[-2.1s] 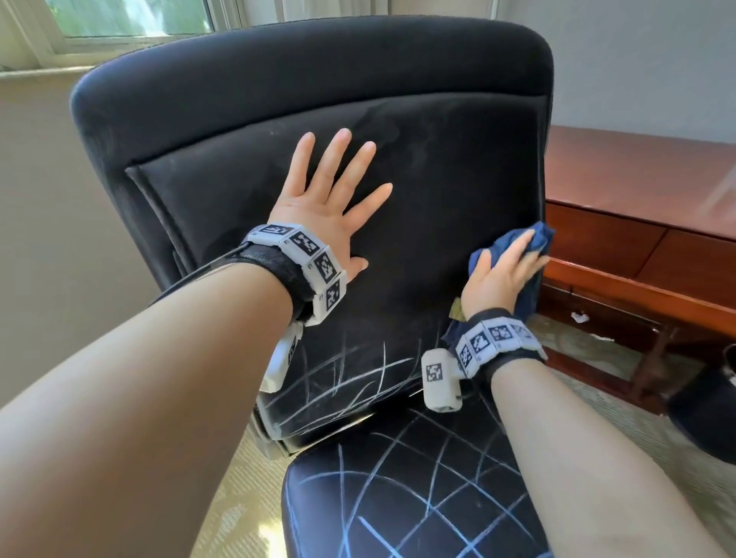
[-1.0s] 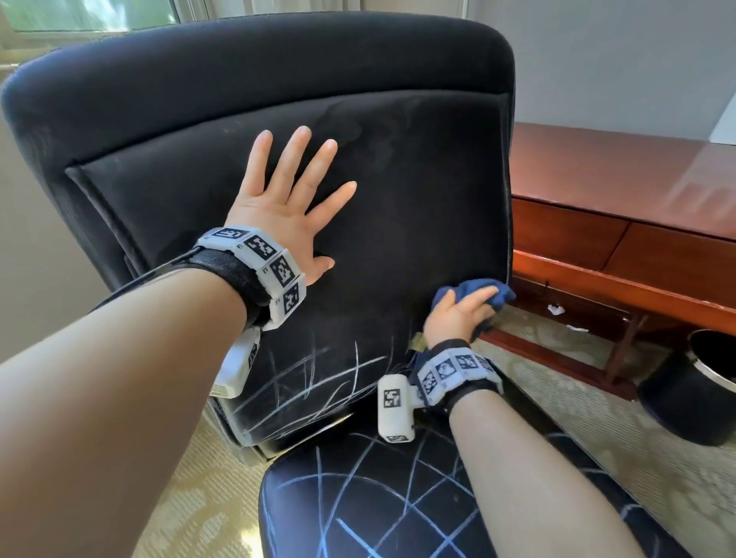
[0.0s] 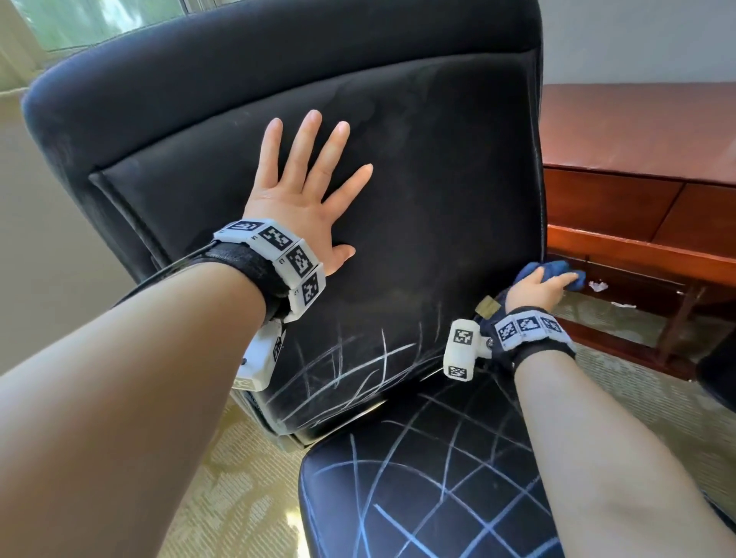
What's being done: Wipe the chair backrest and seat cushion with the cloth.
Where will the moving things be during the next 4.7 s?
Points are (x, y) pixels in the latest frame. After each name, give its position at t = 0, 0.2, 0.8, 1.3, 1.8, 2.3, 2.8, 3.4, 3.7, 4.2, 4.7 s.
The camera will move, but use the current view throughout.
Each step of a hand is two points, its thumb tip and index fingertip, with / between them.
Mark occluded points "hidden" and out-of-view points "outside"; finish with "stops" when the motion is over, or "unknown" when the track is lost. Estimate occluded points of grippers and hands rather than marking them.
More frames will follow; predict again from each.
blue cloth: (547, 278) (504, 309) (477, 326) (474, 318) (462, 284) (420, 307) (415, 352) (430, 343) (408, 311) (413, 368) (436, 294)
right hand: (541, 269)/(575, 274) (504, 298)/(539, 304) (482, 317)/(513, 328) (469, 308)/(507, 312) (439, 283)/(483, 267) (398, 298)/(439, 279) (402, 345)/(439, 340) (420, 334)/(459, 333) (381, 304)/(423, 281) (417, 352)/(449, 360) (412, 284)/(451, 261)

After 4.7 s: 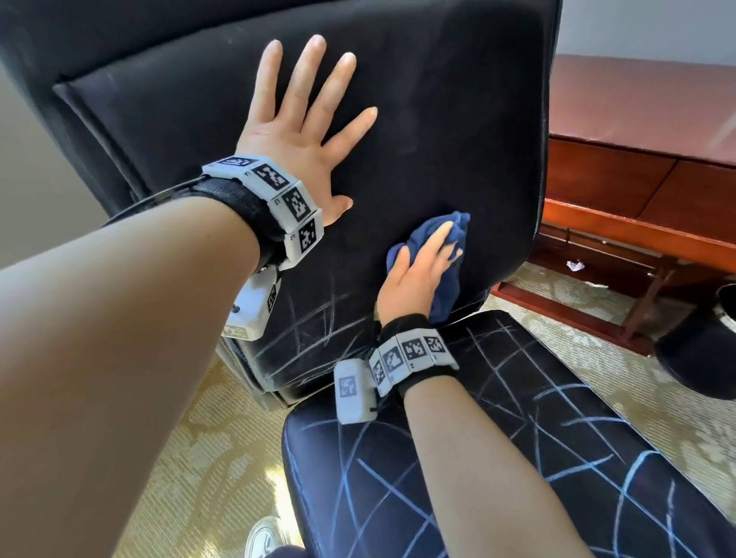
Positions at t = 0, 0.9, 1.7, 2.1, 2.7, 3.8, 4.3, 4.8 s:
blue cloth: (431, 255) (386, 297) (293, 312) (269, 265) (287, 328) (344, 355) (375, 318) (380, 337)
left hand: (360, 198)/(373, 102) (285, 226)/(309, 146) (254, 227)/(265, 145) (218, 188)/(237, 113) (220, 181)/(241, 107) (244, 211)/(251, 126) (248, 211)/(255, 131) (251, 211)/(255, 126)
right hand: (408, 245)/(448, 223) (364, 289)/(408, 273) (251, 313)/(301, 272) (192, 270)/(243, 213) (223, 356)/(264, 292) (337, 341)/(370, 351) (363, 311)/(399, 310) (376, 329)/(399, 335)

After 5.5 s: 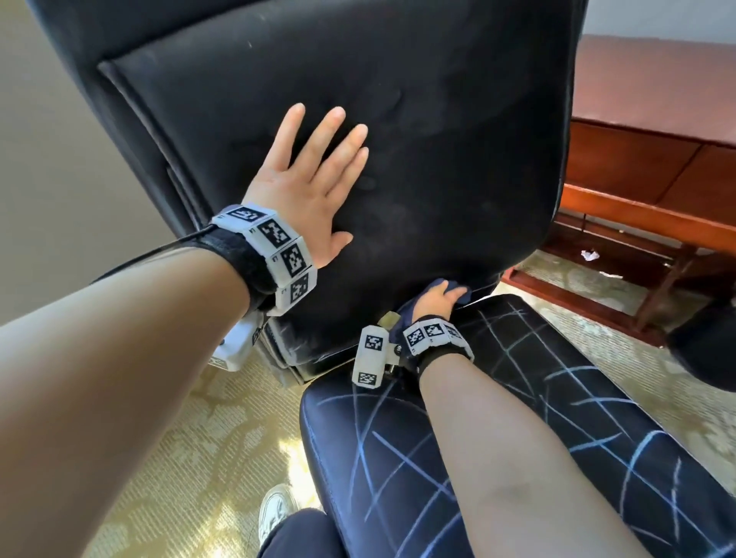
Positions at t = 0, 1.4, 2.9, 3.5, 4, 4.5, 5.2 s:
blue cloth: (431, 299) (362, 321) (300, 284) (286, 370) (275, 323) (340, 361) (316, 318)
left hand: (361, 229)/(365, 141) (312, 265)/(338, 199) (270, 250)/(296, 184) (274, 246)/(301, 183) (275, 245)/(300, 179) (276, 243)/(302, 182) (294, 244)/(320, 178)
right hand: (444, 290)/(455, 295) (368, 306)/(381, 315) (312, 320)/(253, 339) (283, 403)/(259, 417) (322, 348)/(312, 342) (325, 421)/(328, 406) (312, 309)/(287, 314)

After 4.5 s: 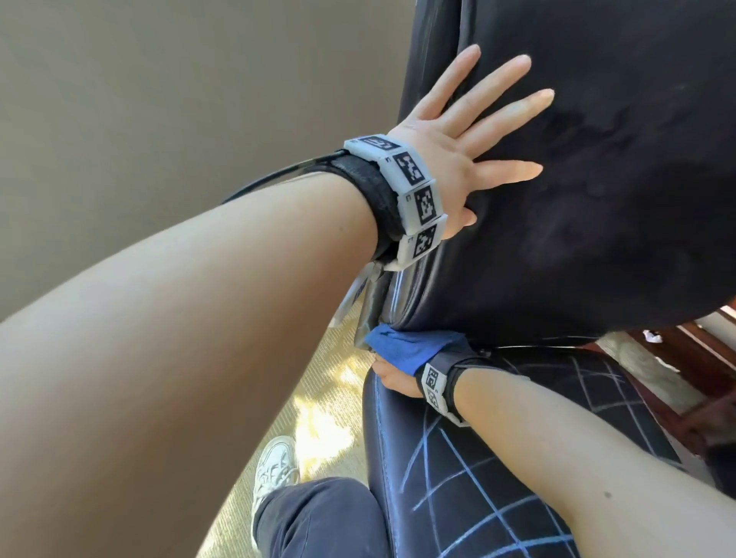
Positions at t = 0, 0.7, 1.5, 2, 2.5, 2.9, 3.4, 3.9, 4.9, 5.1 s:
blue cloth: (412, 347) (463, 303) (460, 342) (622, 392) (644, 351) (545, 353) (594, 350) (602, 360) (528, 349) (517, 348)
left hand: (465, 213)/(528, 160) (490, 221)/(553, 163) (498, 222)/(568, 164) (613, 325)/(667, 286) (625, 321)/(695, 296) (626, 320)/(693, 294) (620, 315)/(687, 290) (621, 315)/(695, 291) (506, 315)/(582, 302) (505, 306)/(577, 299)
right hand: (380, 399)/(385, 386) (462, 292)/(433, 287) (436, 384)/(437, 391) (662, 395)/(679, 376) (680, 349)/(687, 349) (571, 350)/(568, 342) (608, 345)/(613, 341) (631, 357)/(632, 356) (537, 352)/(537, 348) (509, 345)/(513, 340)

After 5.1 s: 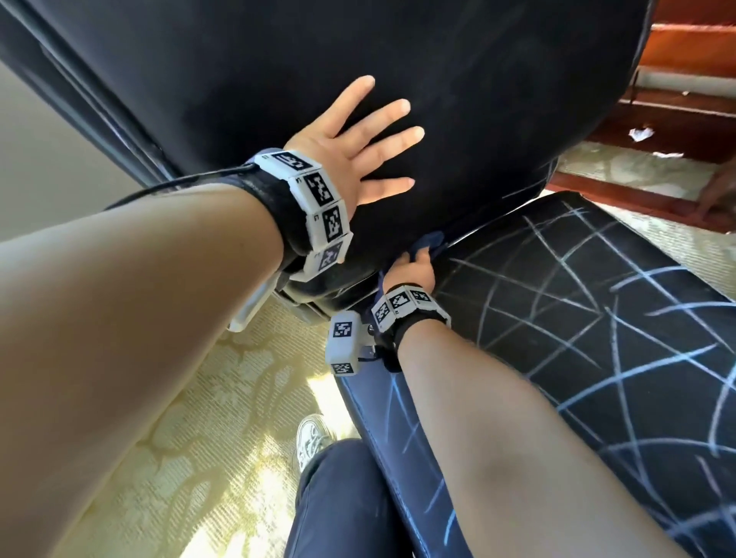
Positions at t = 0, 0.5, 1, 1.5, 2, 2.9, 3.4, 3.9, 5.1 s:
blue cloth: (421, 247) (349, 311) (356, 290) (481, 262) (572, 160) (563, 159) (483, 221) (423, 249) outside
left hand: (343, 224)/(412, 174) (345, 224)/(417, 175) (336, 227)/(413, 172) (461, 247)/(507, 167) (520, 179)/(600, 102) (508, 179)/(583, 99) (503, 186)/(566, 124) (393, 213)/(452, 165) unknown
right hand: (406, 251)/(418, 241) (379, 296)/(377, 300) (372, 288)/(376, 292) (504, 251)/(507, 251) (568, 170)/(570, 157) (560, 165)/(559, 154) (501, 210)/(498, 204) (422, 245)/(422, 246) outside

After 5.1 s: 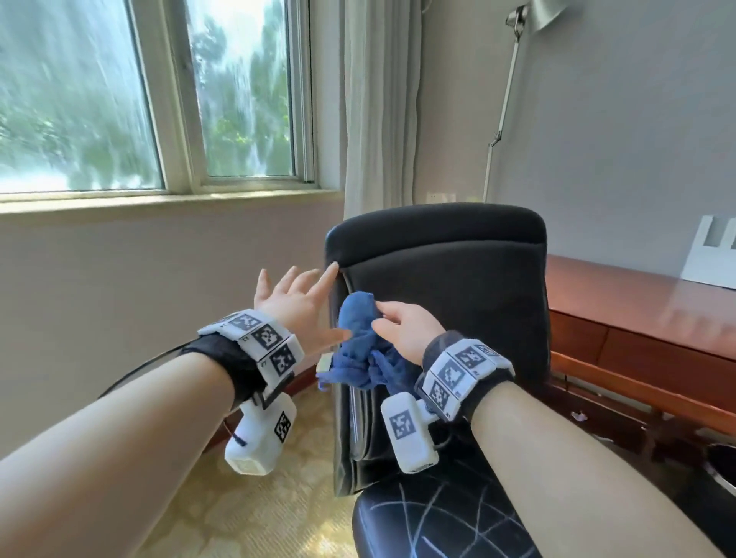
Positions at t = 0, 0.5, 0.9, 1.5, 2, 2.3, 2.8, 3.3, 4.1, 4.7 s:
blue cloth: (363, 345) (329, 343) (320, 334) (308, 343) (317, 358) (337, 331) (329, 347) (327, 338) (316, 260) (342, 268)
left hand: (354, 328)/(337, 257) (337, 312)/(322, 298) (338, 286)/(320, 276) (311, 292)/(313, 281) (336, 305)/(329, 289) (339, 296)/(324, 263) (309, 328)/(329, 304) (310, 324)/(316, 294) (316, 253)/(302, 226) (345, 274)/(330, 235)
right hand: (377, 324)/(359, 310) (355, 318)/(347, 303) (330, 330)/(328, 313) (334, 332)/(330, 336) (322, 331)/(326, 328) (347, 316)/(343, 308) (387, 314)/(363, 309) (345, 321)/(343, 319) (341, 227)/(348, 219) (354, 225)/(362, 218)

